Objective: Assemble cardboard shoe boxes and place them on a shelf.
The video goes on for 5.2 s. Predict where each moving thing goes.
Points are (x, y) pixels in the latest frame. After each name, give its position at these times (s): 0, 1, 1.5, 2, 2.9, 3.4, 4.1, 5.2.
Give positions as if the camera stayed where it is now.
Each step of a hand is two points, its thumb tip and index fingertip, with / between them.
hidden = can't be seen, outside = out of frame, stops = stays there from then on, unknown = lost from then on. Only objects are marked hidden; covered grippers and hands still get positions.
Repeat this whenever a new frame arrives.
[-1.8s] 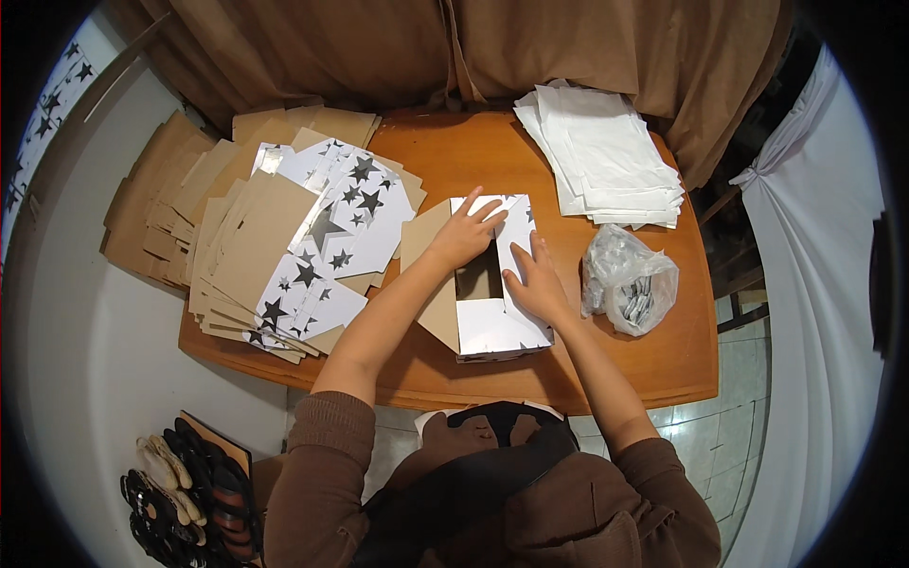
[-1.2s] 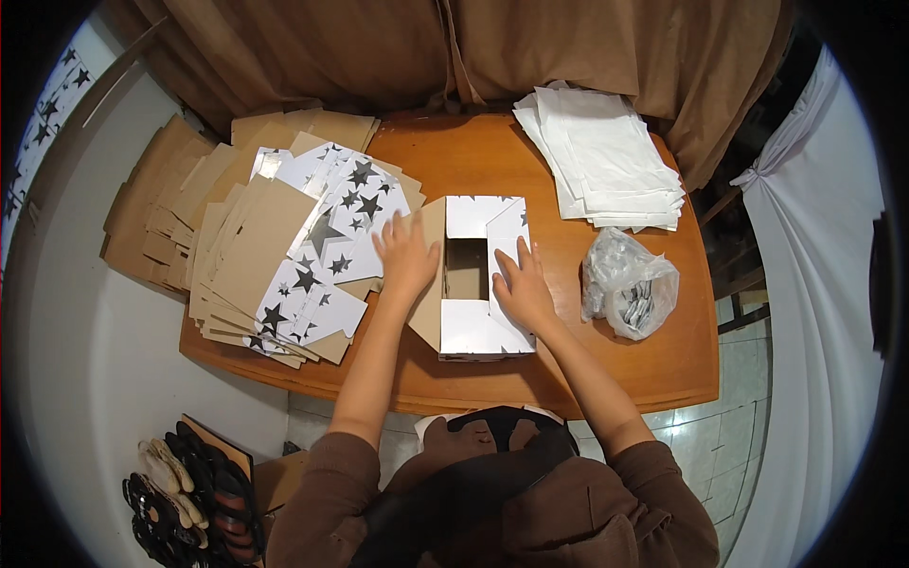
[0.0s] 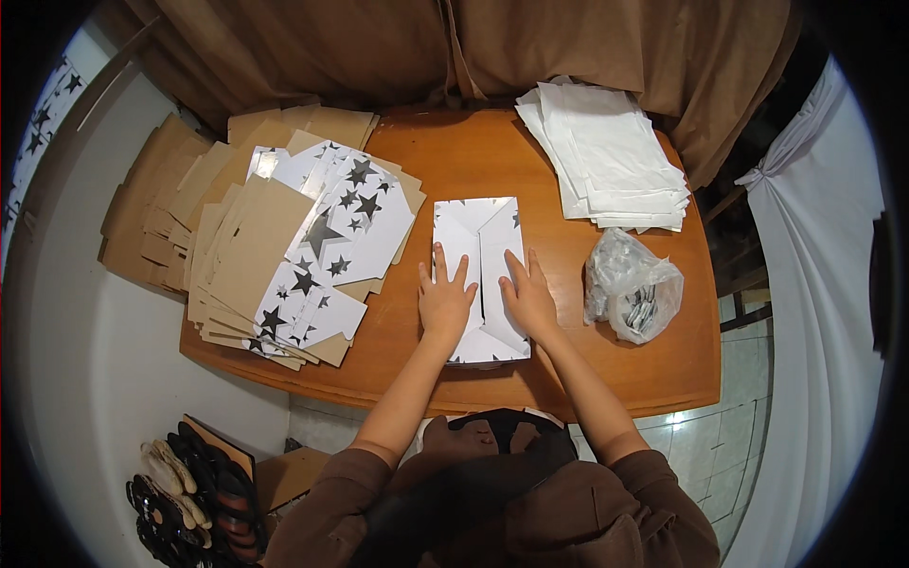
white shoe box with black stars: (480, 281) (485, 270) (489, 173) (518, 246) (494, 252) (485, 287) (488, 274) (489, 284)
left hand: (474, 287)/(464, 259) (465, 240)/(452, 236) (409, 148)/(445, 149) (459, 240)/(469, 199) (505, 315)/(500, 287) (532, 332)/(521, 322) (389, 288)/(387, 278) (410, 326)/(409, 344)
right hand: (504, 280)/(508, 253) (505, 261)/(517, 238) (571, 181)/(558, 169) (568, 233)/(561, 218) (544, 293)/(557, 254) (568, 252)/(569, 244) (457, 316)/(430, 301) (410, 268)/(419, 270)

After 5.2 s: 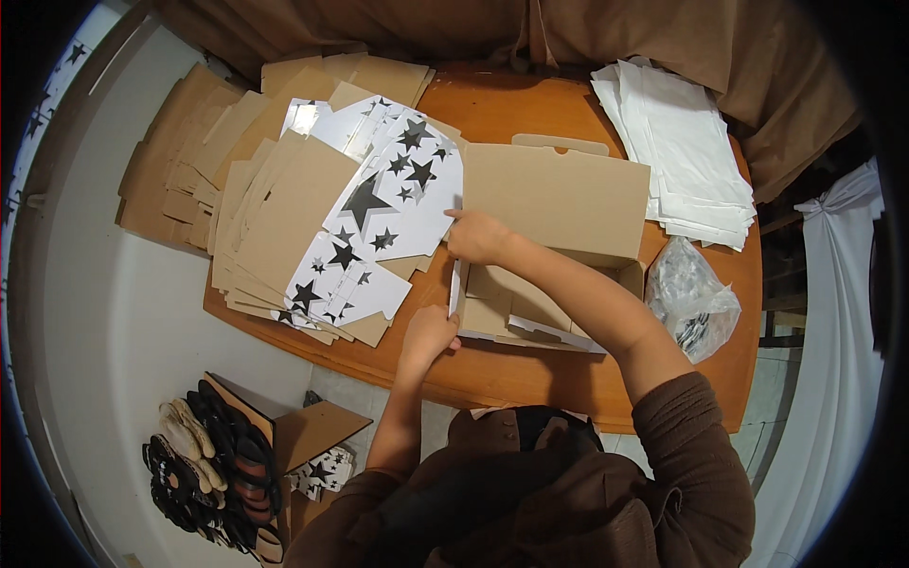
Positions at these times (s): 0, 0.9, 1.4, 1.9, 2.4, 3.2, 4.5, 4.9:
white shoe box with black stars: (547, 277) (547, 272) (548, 274) (551, 276) (548, 272) (547, 272) (557, 261) (557, 261)
left hand: (458, 314)/(453, 331) (454, 338)/(459, 326) (458, 341)/(467, 325) (571, 363)/(588, 346) (600, 361)/(615, 348) (604, 359)/(602, 348) (656, 247)/(656, 235) (670, 193)/(667, 184)
right hand: (463, 248)/(471, 249) (484, 346)/(473, 329) (492, 355)/(484, 342) (631, 363)/(630, 346) (644, 350)/(633, 330) (630, 341)/(624, 337) (672, 243)/(671, 233) (669, 206)/(671, 202)

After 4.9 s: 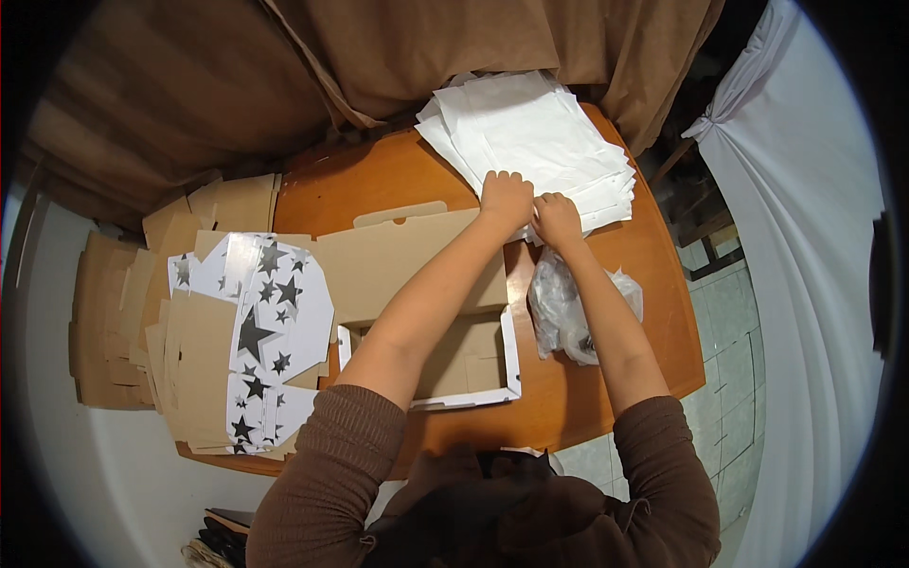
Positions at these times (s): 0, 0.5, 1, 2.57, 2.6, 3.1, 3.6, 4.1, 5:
white tissue paper sheet: (528, 148) (530, 148) (521, 142) (423, 346) (424, 345) (430, 337) (436, 339) stops
left hand: (526, 205)/(521, 196) (517, 216)/(508, 205) (505, 150)/(498, 129) (427, 362)/(413, 323) (433, 370)/(419, 327) (439, 362)/(425, 319) (446, 367)/(433, 322) (441, 374)/(430, 324) (377, 363)/(380, 326)
right hand: (536, 213)/(537, 207) (526, 200)/(524, 187) (539, 130)/(538, 122) (435, 369)/(420, 331) (433, 378)/(416, 339) (441, 362)/(424, 323) (450, 367)/(435, 327) (484, 352)/(449, 323) (502, 357)/(463, 318)

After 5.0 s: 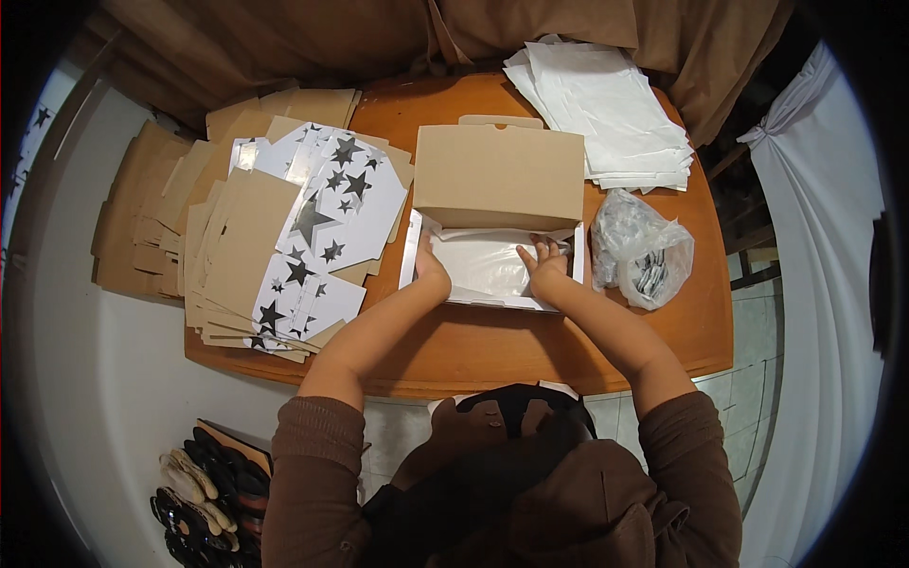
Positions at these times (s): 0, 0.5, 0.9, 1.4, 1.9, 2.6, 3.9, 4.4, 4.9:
small silica gel packet: hidden hidden hidden hidden hidden hidden (663, 265) (525, 264) (415, 288)
left hand: (423, 280)/(433, 245) (413, 281)/(422, 253) (478, 274)/(484, 236) (440, 289)/(451, 239) (446, 279)/(443, 238) (625, 299)/(629, 283) (597, 290)/(600, 275) (490, 272)/(491, 258) (406, 267)/(399, 250)
right hand: (551, 292)/(519, 248) (545, 292)/(534, 239) (490, 284)/(489, 249) (547, 272)/(519, 245) (552, 280)/(537, 245) (642, 276)/(640, 270) (656, 259)/(654, 251) (540, 254)/(537, 243) (485, 308)/(492, 293)

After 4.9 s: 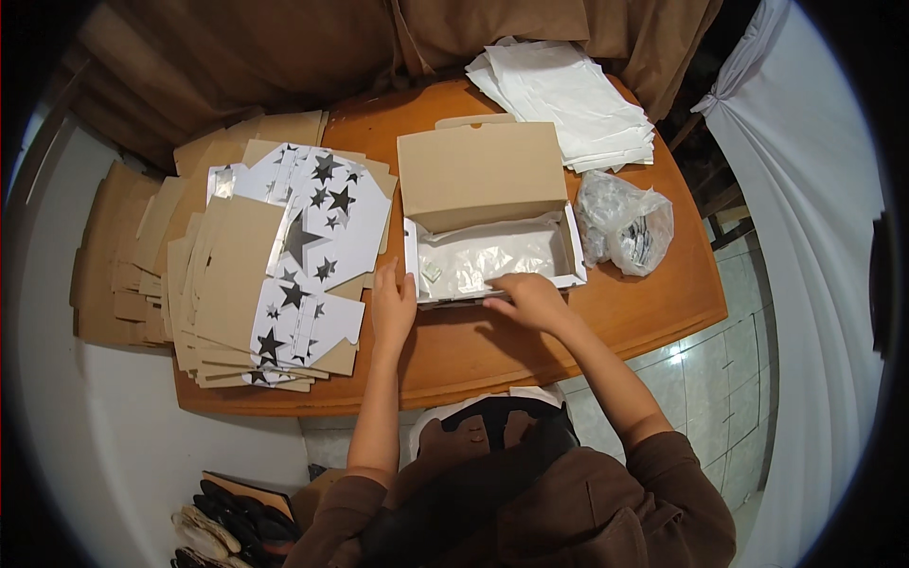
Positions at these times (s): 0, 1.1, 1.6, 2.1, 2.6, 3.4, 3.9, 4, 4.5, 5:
white shoe box with black stars: (489, 231) (481, 239) (480, 244) stops
left hand: (406, 273)/(396, 258) (412, 297)/(407, 300) (408, 305)/(404, 314) (424, 317)/(415, 293) (434, 338)/(435, 328) (445, 335)/(444, 314) (450, 330)/(448, 318) (451, 329)/(447, 317) (442, 313)/(438, 294) (424, 175)/(416, 142)
right hand: (491, 301)/(494, 286) (403, 265)/(399, 263) (402, 259)/(404, 258) (520, 312)/(509, 302) (559, 312)/(557, 308) (464, 316)/(462, 319) (465, 319)/(461, 322) (465, 317)/(462, 318) (471, 273)/(464, 269) (494, 151)/(489, 121)

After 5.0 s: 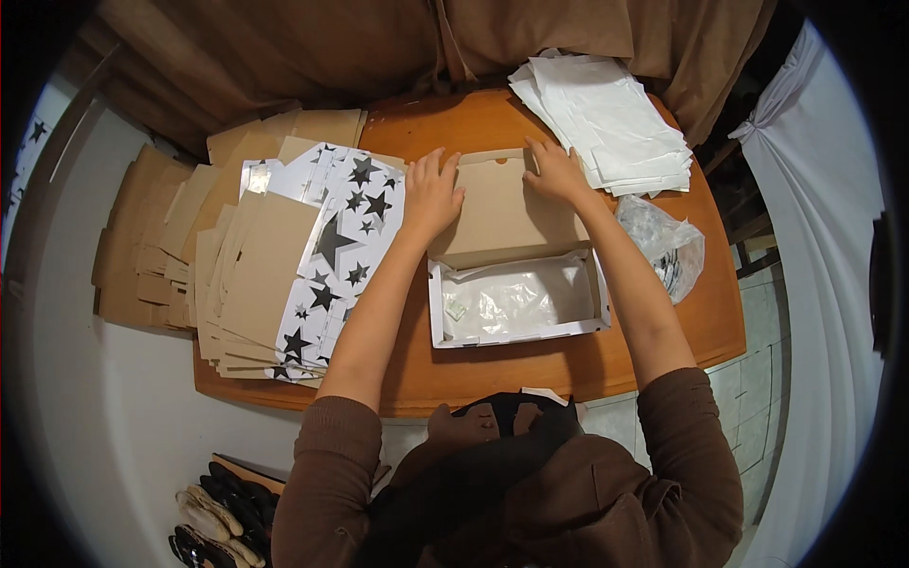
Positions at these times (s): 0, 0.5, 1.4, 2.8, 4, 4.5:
white shoe box with black stars: (516, 264) (517, 278) stops
left hand: (461, 187)/(455, 153) (458, 227)/(455, 215) (468, 301)/(491, 280) (488, 330)/(494, 311) (512, 341)/(516, 329) (520, 338)/(519, 331)
right hand: (533, 168)/(530, 137) (551, 213)/(556, 200) (533, 353)/(528, 345) (559, 324)/(545, 303) (538, 348)/(535, 333) (538, 343)/(538, 337)

